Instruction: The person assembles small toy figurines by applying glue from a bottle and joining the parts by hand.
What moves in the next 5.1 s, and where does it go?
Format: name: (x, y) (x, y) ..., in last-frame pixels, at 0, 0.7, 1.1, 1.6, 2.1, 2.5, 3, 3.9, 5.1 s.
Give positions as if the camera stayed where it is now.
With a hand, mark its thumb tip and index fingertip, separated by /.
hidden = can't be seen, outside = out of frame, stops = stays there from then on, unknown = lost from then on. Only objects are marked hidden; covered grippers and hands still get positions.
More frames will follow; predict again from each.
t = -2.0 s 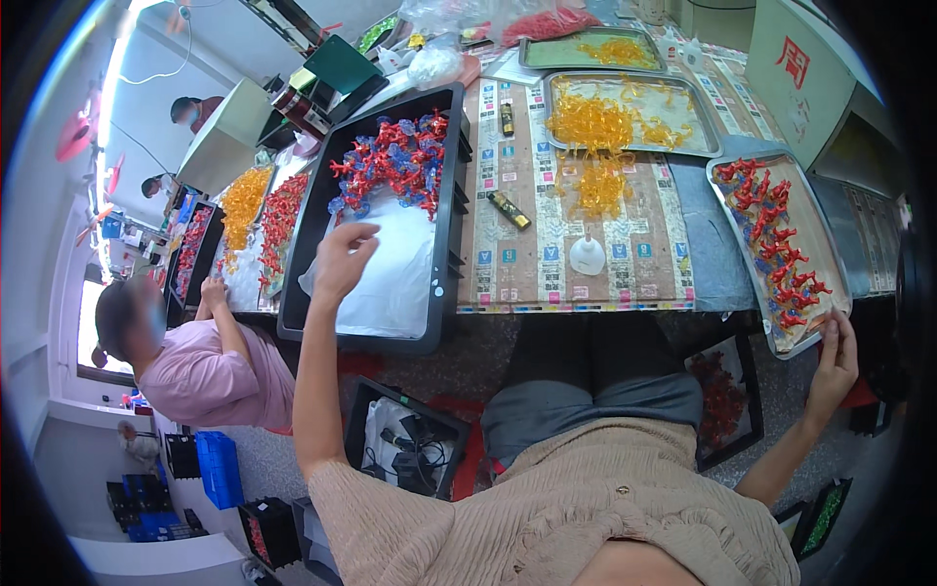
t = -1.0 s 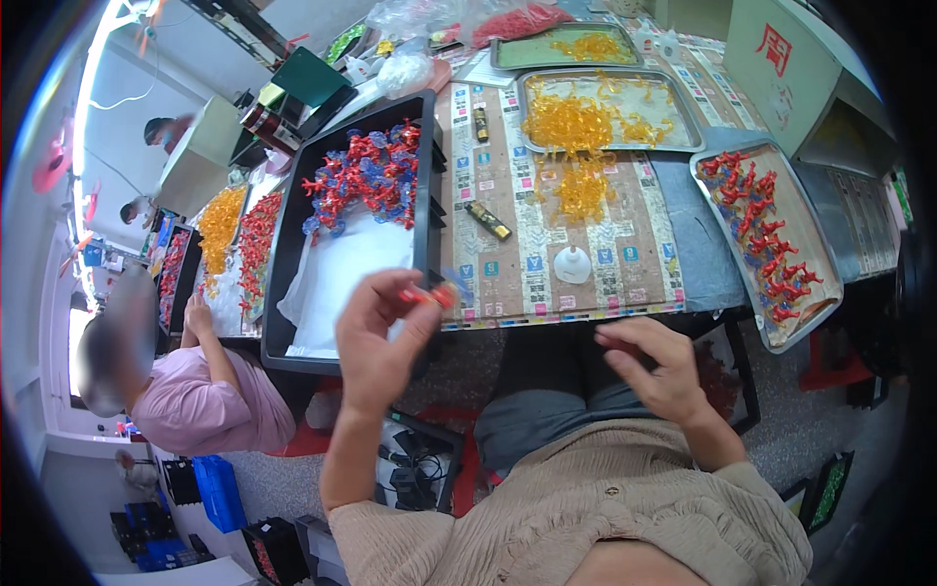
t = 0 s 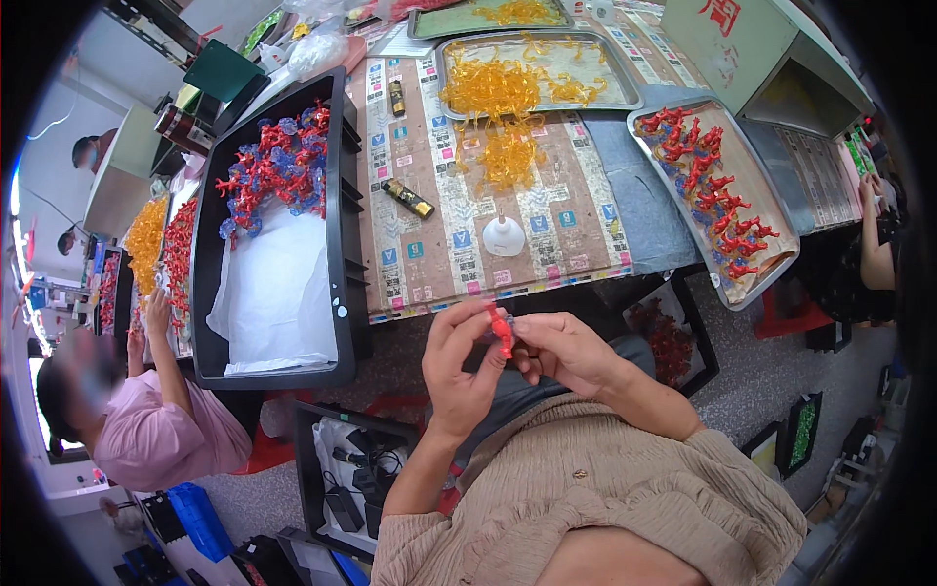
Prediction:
white glue bottle: (504, 236) (507, 232) (575, 297) (606, 321) (605, 324) (605, 325) (610, 326) (601, 334) (603, 320)
red figurine with blue base: (501, 331) (474, 335) (470, 323) (496, 319) (501, 320) (501, 320) (502, 316) (518, 318) (506, 325)
left hand: (506, 341)/(498, 312) (487, 347)/(469, 305) (488, 339)/(478, 305) (516, 346)/(493, 305) (517, 344)/(501, 306) (518, 345)/(501, 307) (514, 339)/(504, 304) (521, 339)/(519, 316) (523, 349)/(499, 327)
right hand: (521, 327)/(501, 339) (503, 250)/(510, 208) (562, 313)/(570, 268) (588, 346)/(609, 304) (587, 347)/(608, 306) (587, 346)/(608, 306) (590, 349)/(612, 308) (582, 357)/(604, 314) (583, 338)/(609, 302)

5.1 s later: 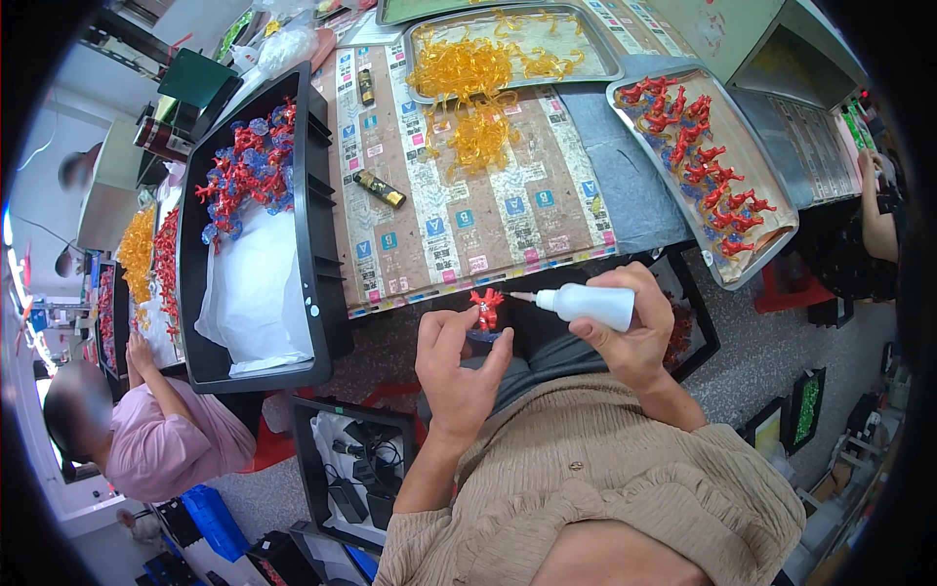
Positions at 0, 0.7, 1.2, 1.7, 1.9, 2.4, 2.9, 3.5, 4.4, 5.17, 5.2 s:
white glue bottle: (589, 305) (465, 230) (477, 194) (474, 194) (462, 211) (412, 234) stops
red figurine with blue base: (486, 314) (469, 320) (483, 320) (478, 322) (476, 323) (471, 325) (484, 323) (491, 315) (500, 302) stops
translucent yellow plastic piece: hidden hidden hidden hidden hidden hidden hidden (538, 203) (549, 218) (539, 292) (538, 293)
left hand: (505, 337)/(478, 316) (448, 336)/(468, 317) (466, 334)/(481, 318) unknown
right hand: (565, 326)/(591, 287) (460, 246)/(466, 207) (518, 132)/(501, 123) (470, 202)/(485, 182) (464, 231)/(474, 204) (415, 254)/(414, 219) (504, 166)/(507, 159) (546, 207)/(531, 186) (547, 235)/(542, 241) (548, 313)/(534, 292) (547, 315)/(535, 294)

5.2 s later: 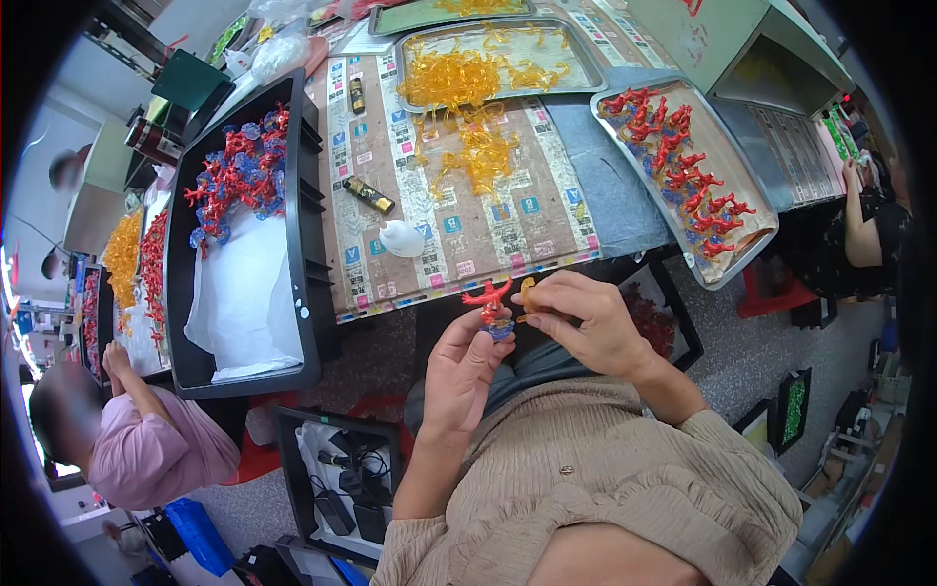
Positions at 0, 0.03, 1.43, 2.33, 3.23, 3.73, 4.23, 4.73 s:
red figurine with blue base: (492, 309) (492, 310) (513, 316) (519, 317) (521, 314) (531, 322) stops
translucent yellow plastic piece: (526, 296) (524, 297) (510, 325) (515, 323) (506, 321) (513, 332) stops
left hand: (485, 333)/(490, 307) (486, 333)/(491, 307) (515, 347)/(512, 316) (520, 343)/(520, 318) (517, 336)/(526, 321) (525, 349)/(531, 324) (529, 349)/(532, 325) (532, 352)/(532, 326)
right hand: (534, 316)/(521, 295) (534, 318)/(522, 298) (543, 333)/(530, 323) (549, 330)/(538, 319) (542, 331)/(538, 318) (550, 340)/(546, 331) stops

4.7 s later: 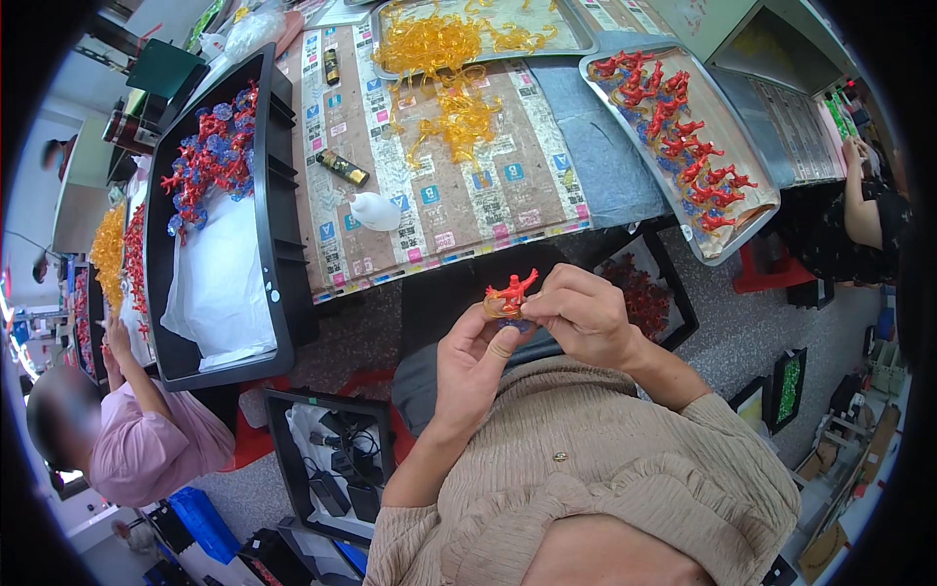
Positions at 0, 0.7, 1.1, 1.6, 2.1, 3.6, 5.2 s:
red figurine with blue base: (512, 299) (503, 287) (511, 271) (523, 254) (535, 252) (551, 268) (750, 161)
translucent yellow plastic piece: (495, 306) (486, 291) hidden hidden hidden (548, 283) (744, 150)
left hand: (517, 328)/(517, 301) (507, 307)/(507, 291) (523, 296)/(500, 269) (530, 279)/(515, 250) (536, 280)/(527, 246) (546, 291)/(541, 258) (503, 328)/(511, 298)
right hand: (536, 313)/(533, 305) (521, 310)/(523, 303) (513, 286)/(523, 279) (533, 265)/(540, 261) (548, 256)/(560, 266) (570, 280)/(530, 263) (766, 172)/(769, 168)

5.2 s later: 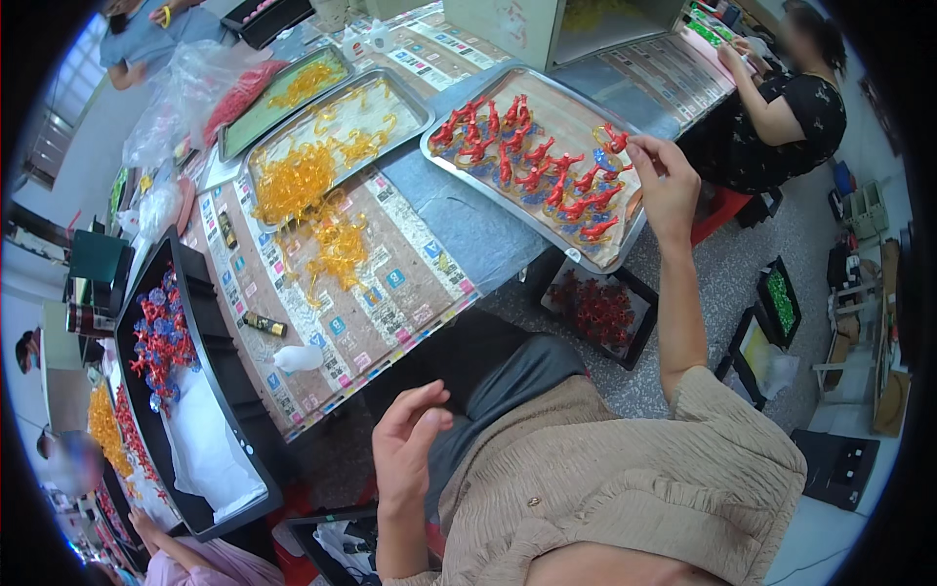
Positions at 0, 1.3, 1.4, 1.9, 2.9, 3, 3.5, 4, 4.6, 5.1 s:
white glue bottle: (299, 359) (299, 359) (299, 359) (299, 359) (457, 353) (465, 363) (469, 369) stops
red figurine with blue base: (611, 148) (609, 228) (608, 228) (592, 233) stops
red figurine with blue base: hidden hidden hidden (204, 438) (372, 404) (379, 403) (385, 406) (386, 404) (387, 399) (394, 394)
left hand: (437, 414)/(435, 386) (222, 365)/(216, 347) (222, 376)/(216, 359) (210, 456)/(207, 430) (402, 420)/(374, 398) (408, 418)/(381, 397) (415, 421)/(387, 398) (415, 418)/(389, 397) (414, 419)/(381, 390) (412, 416)/(397, 388)
right hand: (632, 148)/(634, 141) (605, 226)/(607, 223) (601, 229)/(603, 226) (426, 334)/(416, 317) (457, 368)/(459, 326) (463, 386)/(465, 337) (469, 393)/(468, 345) stops

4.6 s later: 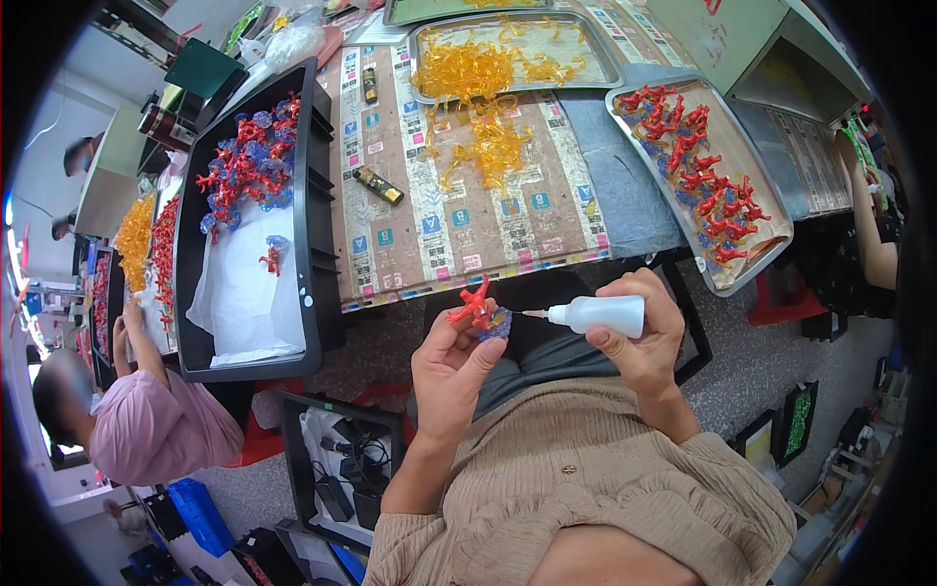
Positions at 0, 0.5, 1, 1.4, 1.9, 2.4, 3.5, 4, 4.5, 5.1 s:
white glue bottle: (600, 315) (599, 319) (591, 322) (592, 326) (582, 325) (567, 275) (448, 228) stops
red figurine with blue base: (483, 311) (492, 309) (501, 312) (494, 318) (497, 324) (468, 316) (458, 313) (479, 306) (496, 313) (511, 315)
translucent yellow plastic piece: hidden hidden hidden hidden hidden hidden (489, 194) (498, 267) (499, 306) (501, 320)
left hand: (503, 342)/(480, 300) (503, 338)/(495, 305) (512, 337)/(509, 314) (515, 338)/(496, 321) (513, 342)/(493, 326) (486, 338)/(467, 319) (463, 339)/(461, 315) (483, 337)/(481, 303) (505, 343)/(502, 309) (522, 347)/(518, 318)
right hand: (583, 335)/(604, 293) (584, 340)/(603, 296) (572, 346)/(593, 303) (572, 348)/(594, 305) (562, 346)/(584, 306) (551, 291)/(576, 259) (501, 204)/(510, 198) (531, 285)/(518, 264) (536, 322)/(530, 302) (537, 329)/(532, 315)

